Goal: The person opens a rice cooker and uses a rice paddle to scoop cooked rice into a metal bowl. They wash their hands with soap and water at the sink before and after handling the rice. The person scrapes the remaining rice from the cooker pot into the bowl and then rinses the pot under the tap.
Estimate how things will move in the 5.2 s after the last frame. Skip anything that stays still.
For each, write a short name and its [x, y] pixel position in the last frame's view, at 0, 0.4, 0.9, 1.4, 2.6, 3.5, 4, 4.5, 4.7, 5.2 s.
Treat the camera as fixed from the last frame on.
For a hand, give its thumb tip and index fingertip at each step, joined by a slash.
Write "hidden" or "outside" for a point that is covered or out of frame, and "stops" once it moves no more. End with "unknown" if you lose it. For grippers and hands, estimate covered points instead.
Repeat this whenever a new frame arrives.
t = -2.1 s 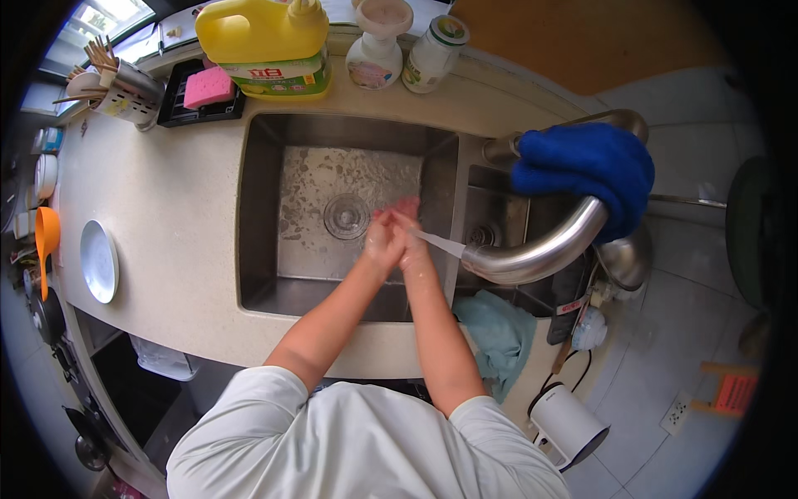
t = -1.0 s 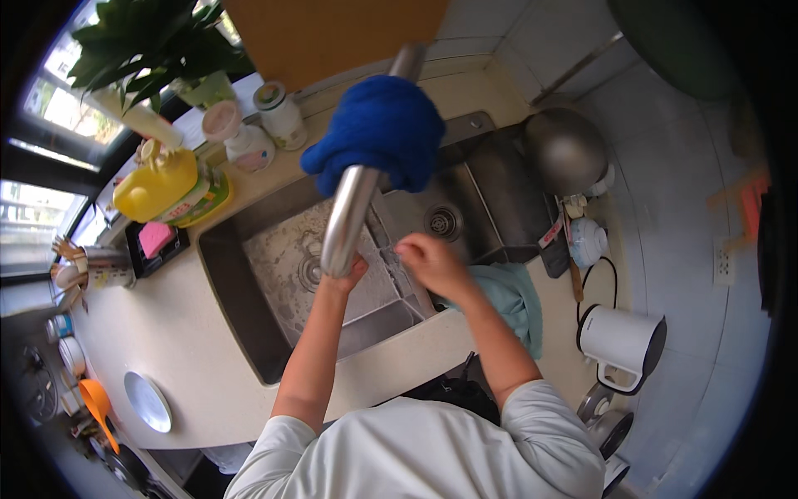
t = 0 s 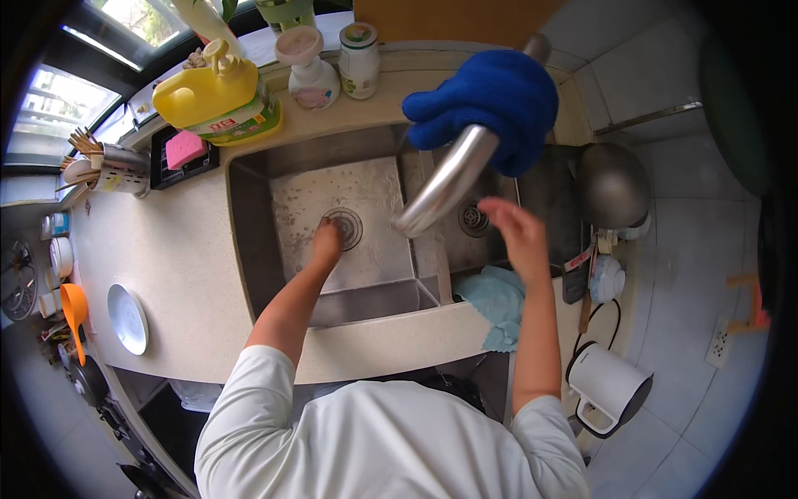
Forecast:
round metal drain cover: [342, 230] [341, 227] [313, 234] [301, 230] [138, 143] [151, 129] [142, 147] hidden hidden hidden
left hand: [341, 232]/[338, 225] [345, 232]/[343, 220] [324, 239]/[324, 233] [291, 219]/[306, 219] [140, 145]/[144, 141] [161, 126]/[164, 122] [260, 230]/[247, 241] [362, 243]/[371, 237] [455, 233]/[473, 204] [582, 193]/[617, 169]
right hand: [498, 210]/[486, 204] [489, 264]/[479, 260] [440, 272]/[430, 268] [426, 293]/[417, 289] [424, 320]/[415, 317] [408, 319]/[405, 309] [340, 298]/[340, 284] [392, 346]/[394, 334] [453, 385]/[451, 377] [514, 423]/[512, 416]

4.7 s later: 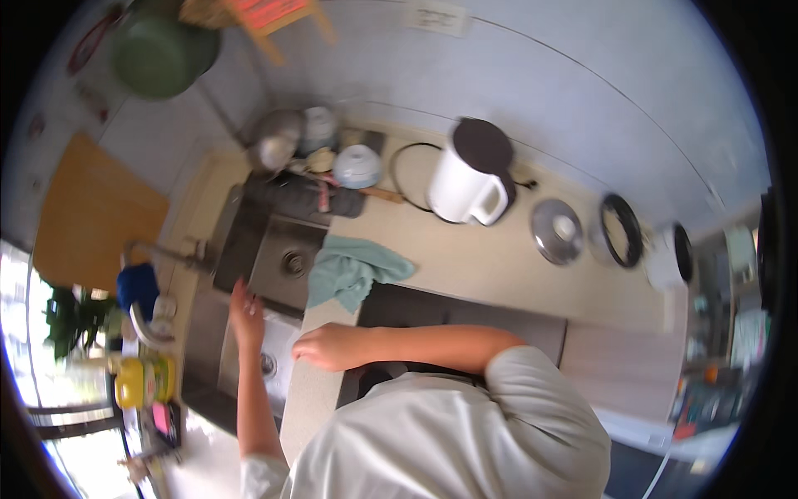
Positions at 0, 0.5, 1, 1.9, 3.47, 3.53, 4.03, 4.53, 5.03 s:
stainless steel bowl: [276, 140] [271, 140] [253, 132] [589, 256] [593, 314] stops
left hand: [250, 303]/[235, 285] [274, 180]/[254, 149] [237, 176]/[220, 145] [509, 270]/[509, 252] [439, 485]/[434, 481] [445, 495]/[440, 492] outside [486, 403]/[496, 395] [492, 400]/[487, 403]
right hand: [303, 365]/[300, 362] [418, 315]/[410, 315] [406, 311]/[401, 311] [601, 296]/[596, 291] [519, 393]/[515, 388] [515, 400]/[510, 392] [537, 366]/[534, 363] [534, 382]/[524, 377] [530, 379]/[534, 381]

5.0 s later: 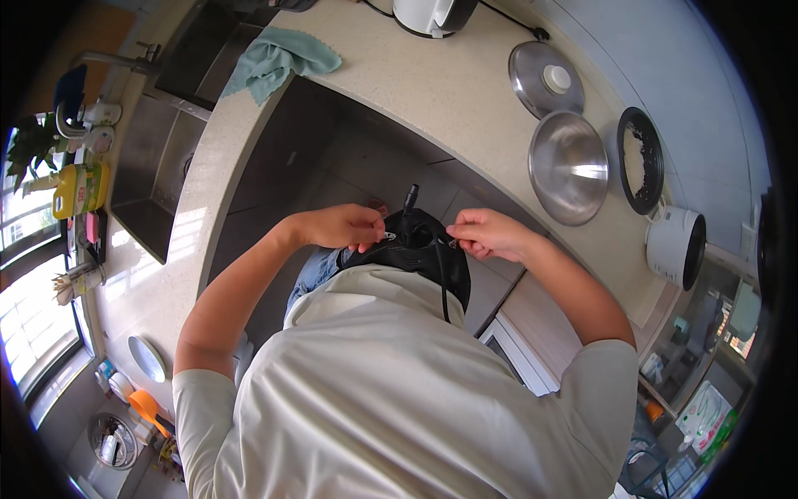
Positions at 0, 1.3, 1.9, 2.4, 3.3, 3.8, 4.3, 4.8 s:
white rice paddle: hidden [65, 301] [65, 301] [65, 301] [114, 301] [444, 295] [475, 299] [520, 310]
left hand: [381, 239]/[375, 243] [466, 253]/[461, 246] [225, 258]/[230, 246] [76, 305]/[71, 308] [96, 285]/[96, 291] [263, 364]/[260, 362] [305, 305]/[303, 299] [399, 272]/[398, 263]
right hand: [450, 230]/[457, 236] [512, 268]/[506, 263] [419, 181]/[415, 187] [333, 174]/[343, 176] [115, 308]/[101, 269] [443, 304]/[445, 306] [469, 321]/[468, 317] [509, 329]/[508, 327]

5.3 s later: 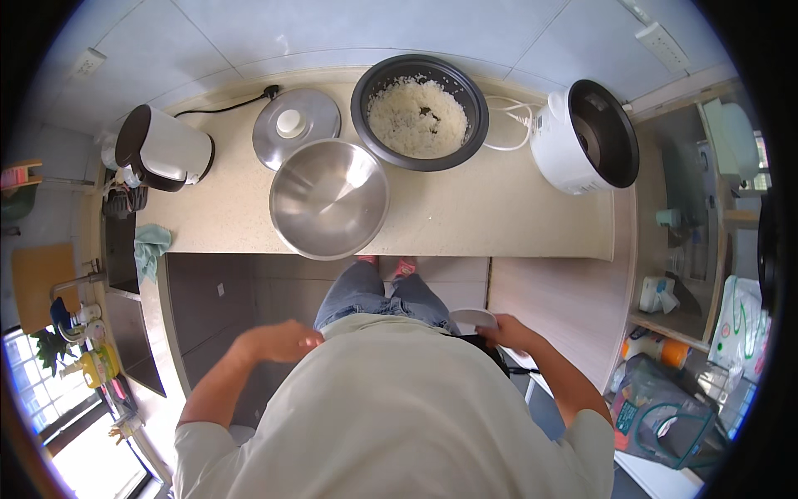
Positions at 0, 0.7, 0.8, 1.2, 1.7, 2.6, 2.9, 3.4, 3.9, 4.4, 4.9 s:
white rice paddle: [475, 321] [511, 165] [497, 159] [464, 160] [440, 183] [457, 195] [455, 200] [448, 207] [447, 209] [454, 191] [445, 192]
dark rice cooker inner pot: [419, 112] [430, 122] [444, 139] [459, 170] [465, 188] [476, 186] [471, 195] stops
left hand: [315, 339]/[320, 338] [378, 106]/[365, 101] [389, 132]/[374, 126] [409, 134]/[397, 126] [419, 132]/[408, 147] [421, 141]/[409, 161] [405, 155]/[398, 178] [409, 163]/[400, 189] [406, 165]/[401, 189] [402, 168]/[399, 190] [416, 151]/[414, 170]
right hand: [481, 329]/[480, 326] [522, 207]/[524, 178] [511, 200]/[513, 168] [470, 174]/[467, 177] [448, 197]/[449, 210] [464, 209]/[472, 224] [467, 211]/[474, 220] [454, 215]/[463, 227] [451, 223]/[460, 231] [457, 203]/[465, 217] [452, 204]/[459, 218]

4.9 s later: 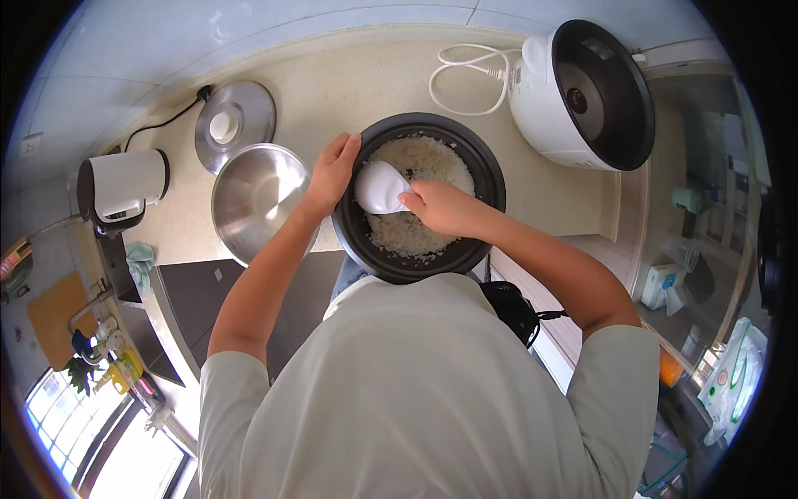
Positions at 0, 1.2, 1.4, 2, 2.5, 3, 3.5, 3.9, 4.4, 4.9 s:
white rice paddle: [385, 190] [415, 208] [393, 220] [433, 207] [418, 186] [418, 210] [416, 229] [400, 213] [409, 203] [302, 192]
dark rice cooker inner pot: [419, 197] [411, 205] [413, 204] [412, 206] [401, 212] [401, 215] [398, 210] [398, 211] [394, 216] [393, 221]
scoop of cooked rice: hidden hidden hidden hidden hidden [399, 223] [395, 224] [387, 200] [394, 188] [294, 186]
left hand: [355, 136]/[357, 157] [353, 146]/[352, 170] [356, 146]/[357, 169] [354, 163]/[347, 166] [339, 191]/[340, 180] [338, 201]/[344, 196] [338, 202]/[344, 202] [337, 202]/[345, 203] [338, 223]/[340, 216] [308, 256]/[321, 261]
right hand: [400, 198]/[414, 209] [417, 217]/[440, 231] [405, 230]/[430, 234] [461, 217]/[460, 196] [465, 203]/[460, 191] [458, 216]/[457, 220] [424, 243]/[437, 253] [410, 222]/[423, 231] [432, 214]/[445, 222] [346, 207]/[355, 202]

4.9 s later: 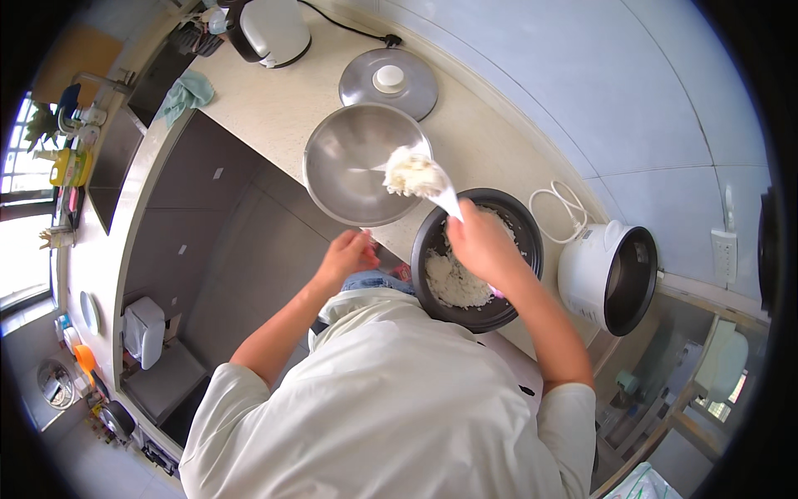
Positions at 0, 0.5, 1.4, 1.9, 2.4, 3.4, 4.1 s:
white rice paddle: [430, 185] [424, 159] [466, 239] [474, 239] [488, 269] [471, 288] [450, 274]
dark rice cooker inner pot: [476, 259] [476, 260] [499, 260] [495, 260] [491, 258] [492, 251] [497, 258]
scoop of cooked rice: [411, 173] [364, 182] stops
left hand: [364, 230]/[366, 243] [416, 240]/[420, 242] [429, 207]/[434, 198] [427, 204]/[430, 200] [424, 214]/[419, 227] [432, 209]/[422, 230] [433, 208]/[422, 231]
right hand: [454, 223]/[460, 226] [439, 186]/[443, 197] [475, 276]/[481, 267] [482, 276]/[487, 264] [509, 300]/[507, 302] [491, 282]/[505, 274] [459, 286]/[474, 292]

